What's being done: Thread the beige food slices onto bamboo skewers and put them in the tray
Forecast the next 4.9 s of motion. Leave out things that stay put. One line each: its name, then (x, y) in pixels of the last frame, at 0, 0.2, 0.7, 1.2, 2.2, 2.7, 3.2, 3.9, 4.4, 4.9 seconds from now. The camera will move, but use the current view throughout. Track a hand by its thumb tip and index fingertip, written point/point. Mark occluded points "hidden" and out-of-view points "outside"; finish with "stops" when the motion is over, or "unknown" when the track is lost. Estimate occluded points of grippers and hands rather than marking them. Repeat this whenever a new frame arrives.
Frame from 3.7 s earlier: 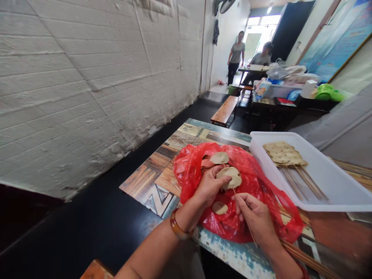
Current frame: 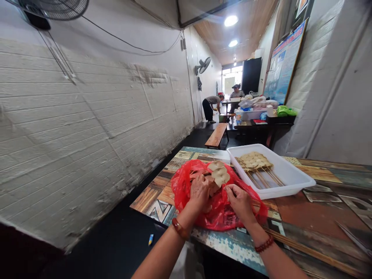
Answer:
bamboo skewer with beige slices: (220, 177) (221, 177) (220, 177) (217, 181) (212, 187) stops
beige food slice: hidden hidden hidden (208, 182) (199, 168) (195, 168) (197, 169) stops

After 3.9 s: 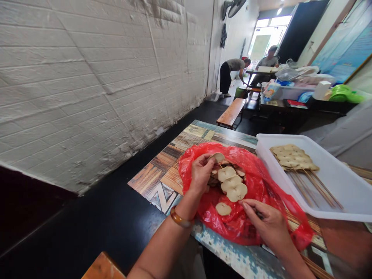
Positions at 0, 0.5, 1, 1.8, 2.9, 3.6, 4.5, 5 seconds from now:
left hand: (217, 158)/(216, 158) (221, 160)/(221, 159) (221, 161)/(221, 160) (218, 160)/(219, 163) (215, 161)/(213, 168) (215, 162)/(215, 167) (217, 162)/(219, 165) (219, 163)/(222, 164)

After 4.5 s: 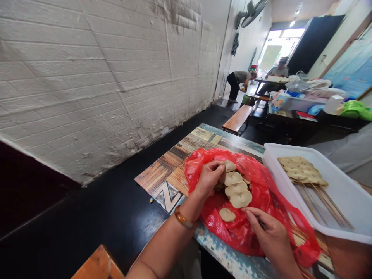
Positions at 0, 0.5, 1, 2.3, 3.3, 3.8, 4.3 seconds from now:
bamboo skewer with beige slices: (238, 193) (238, 192) hidden (236, 186) (287, 172) (300, 163) hidden
beige food slice: (229, 167) (230, 167) (230, 167) (227, 165) (277, 149) (289, 150) hidden
left hand: (226, 166)/(228, 170) (228, 167)/(230, 169) (231, 168)/(233, 169) (231, 165)/(230, 166) (245, 177)/(248, 175) (242, 175)/(246, 174) (242, 174)/(245, 174)

